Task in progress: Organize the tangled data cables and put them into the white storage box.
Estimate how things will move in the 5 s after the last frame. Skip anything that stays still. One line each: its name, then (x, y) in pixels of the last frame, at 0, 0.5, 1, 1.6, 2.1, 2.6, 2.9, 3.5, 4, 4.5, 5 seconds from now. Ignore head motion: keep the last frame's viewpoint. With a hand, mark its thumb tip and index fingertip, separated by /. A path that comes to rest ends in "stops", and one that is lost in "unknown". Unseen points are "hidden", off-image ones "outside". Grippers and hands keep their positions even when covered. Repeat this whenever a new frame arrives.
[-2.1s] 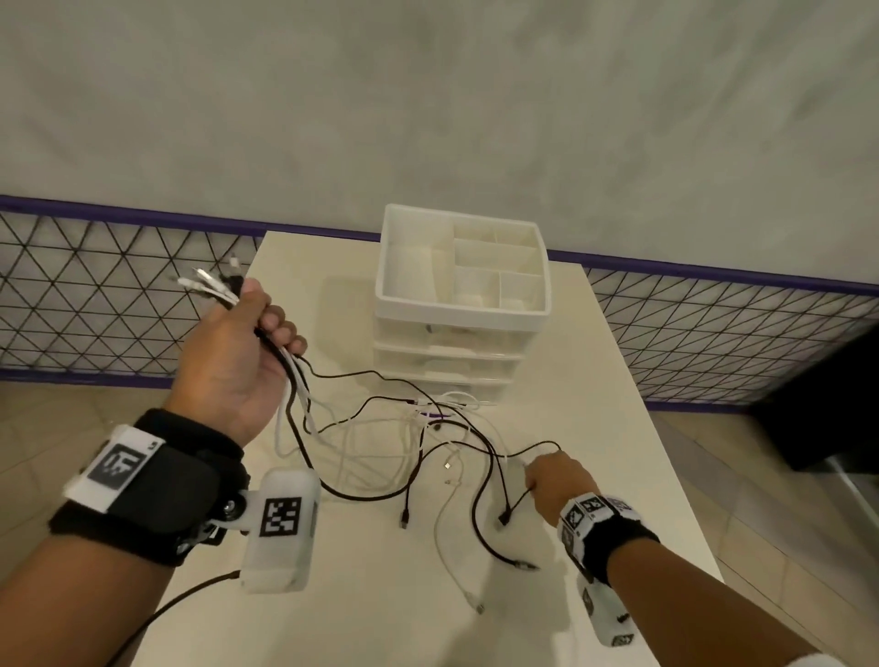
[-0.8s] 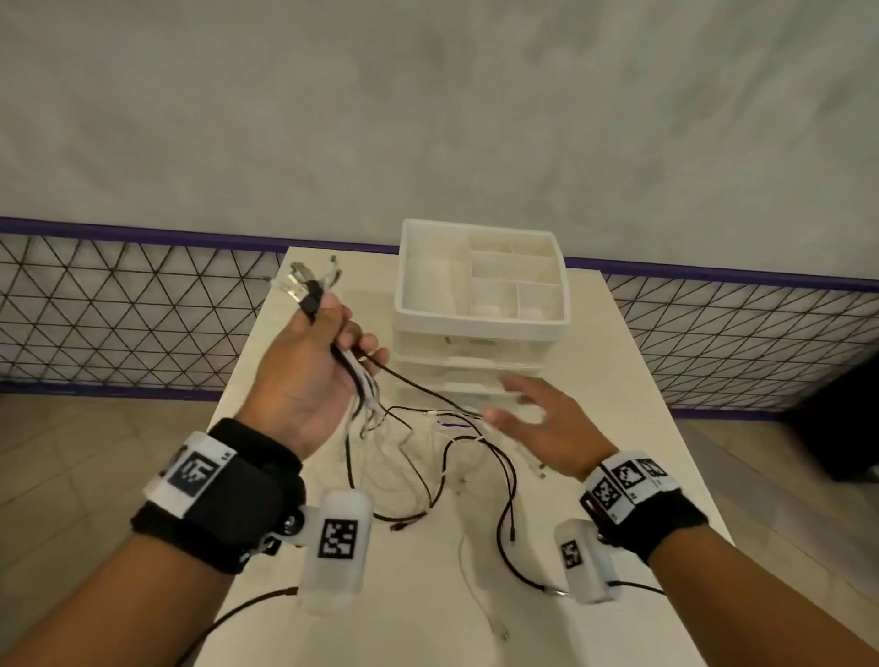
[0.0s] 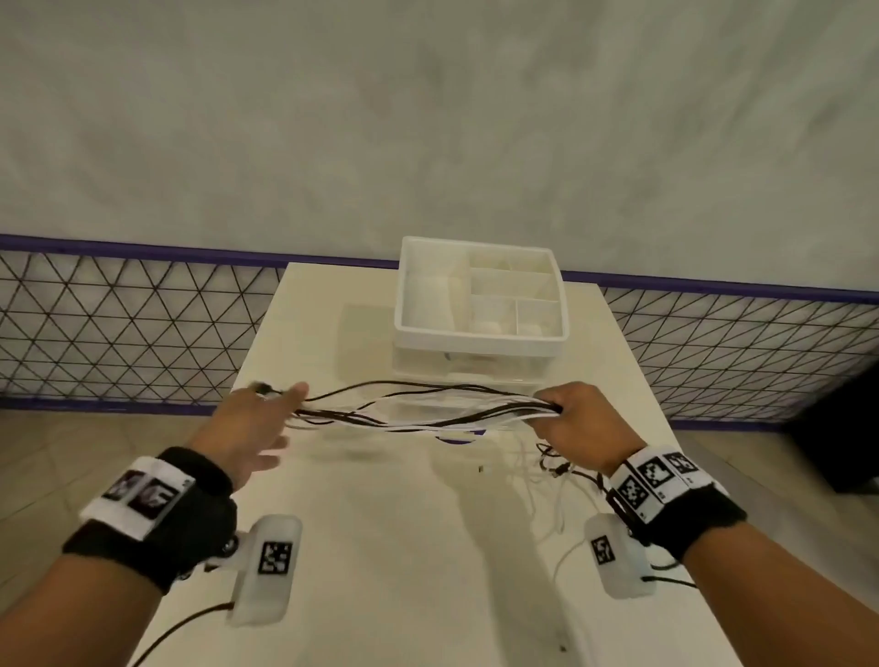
bunch of black and white data cables: (433, 408) (464, 374) (443, 376) (453, 390) (483, 399) (493, 424) (497, 442) (486, 426) (478, 449) (481, 447) (488, 443)
left hand: (307, 377)/(291, 402) (460, 383)/(452, 397) (366, 297)/(349, 344) (421, 359)/(440, 388) (428, 436)/(401, 452) (421, 398)/(401, 422) (475, 415)/(468, 417) (456, 333)/(452, 371) (442, 346)/(449, 396) (445, 372)/(455, 406) (441, 366)/(436, 395)
right hand: (520, 411)/(541, 433) (487, 381)/(497, 382) (545, 487)/(560, 522) (574, 448)/(589, 385) (535, 378)/(525, 386) (566, 470)/(557, 400) (457, 438)/(432, 387) (428, 418)/(438, 394) (434, 399)/(445, 390) (426, 411)/(454, 404) (447, 395)/(433, 381)

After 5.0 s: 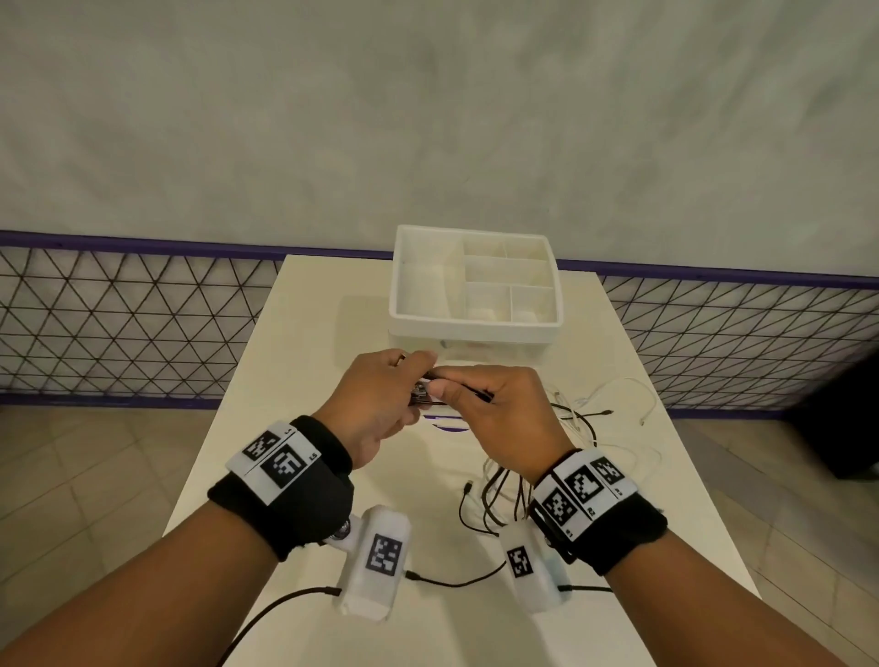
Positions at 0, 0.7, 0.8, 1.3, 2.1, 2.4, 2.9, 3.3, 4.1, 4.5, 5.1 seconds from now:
bunch of black and white data cables: (481, 426) (496, 417) (511, 408) (489, 368) (428, 373) (453, 358) (464, 381) (454, 429) (341, 389) (323, 365) (432, 390)
left hand: (434, 352)/(429, 379) (495, 405)/(467, 434) (471, 388)/(435, 428) (440, 384)/(442, 418) (433, 295)/(441, 342) (436, 272)/(453, 315) (435, 274)/(447, 328) (519, 433)/(486, 428) (382, 326)/(380, 362) (329, 290)/(327, 334) (480, 417)/(478, 391)
right hand: (439, 379)/(426, 366) (455, 396)/(448, 402) (471, 383)/(473, 405) (516, 357)/(493, 347) (441, 390)/(418, 352) (482, 384)/(458, 340) (495, 415)/(475, 372) (479, 425)/(471, 439) (356, 386)/(336, 389) (383, 392)/(378, 403) (447, 388)/(442, 391)

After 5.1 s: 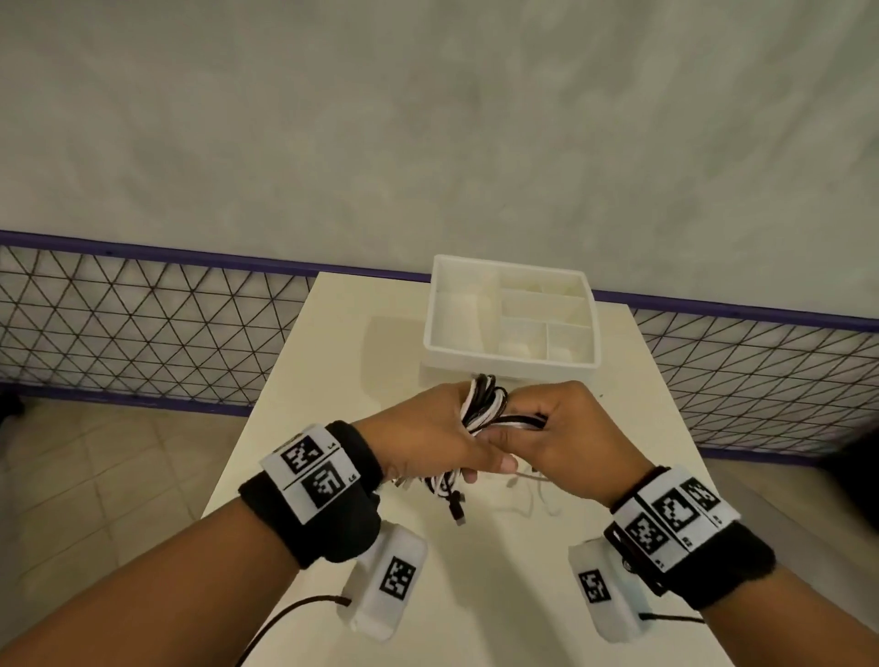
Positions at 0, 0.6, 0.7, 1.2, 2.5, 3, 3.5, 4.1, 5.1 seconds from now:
bunch of black and white data cables: (470, 433) (450, 420) (439, 421) (472, 455) (474, 427) (467, 407) (470, 415) (492, 441) (562, 459)
left hand: (519, 467)/(516, 437) (498, 386)/(477, 398) (462, 370)/(457, 395) (532, 474)/(528, 463) (524, 408)/(520, 420) (498, 390)/(503, 392) (502, 406)/(513, 401) (516, 399)/(517, 384) (500, 413)/(506, 436)
right hand: (484, 432)/(480, 436) (468, 448)/(448, 440) (474, 448)/(447, 406) (497, 464)/(491, 483) (520, 409)/(519, 408) (475, 447)/(487, 337) (455, 460)/(441, 409) (463, 489)/(453, 445) (550, 487)/(553, 468)

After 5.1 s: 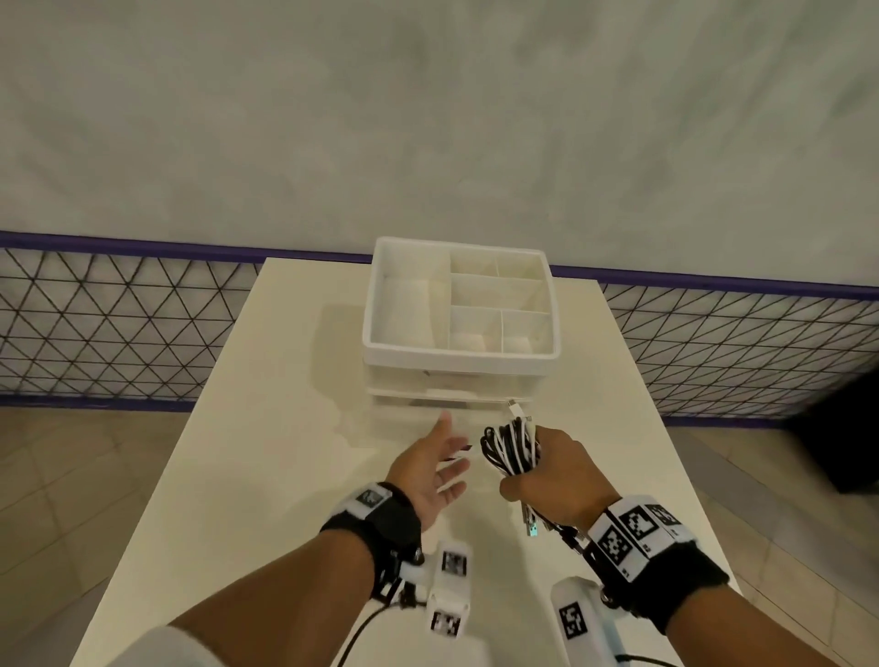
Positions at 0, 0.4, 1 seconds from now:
bunch of black and white data cables: (519, 461) (464, 422) (444, 438)
clear plastic drawer: (446, 426) (436, 445) (436, 445)
left hand: (454, 411)/(463, 434) (458, 494)/(459, 501) (441, 437)/(439, 433)
right hand: (506, 491)/(510, 471) (450, 463)/(458, 406) (432, 459)/(436, 411)

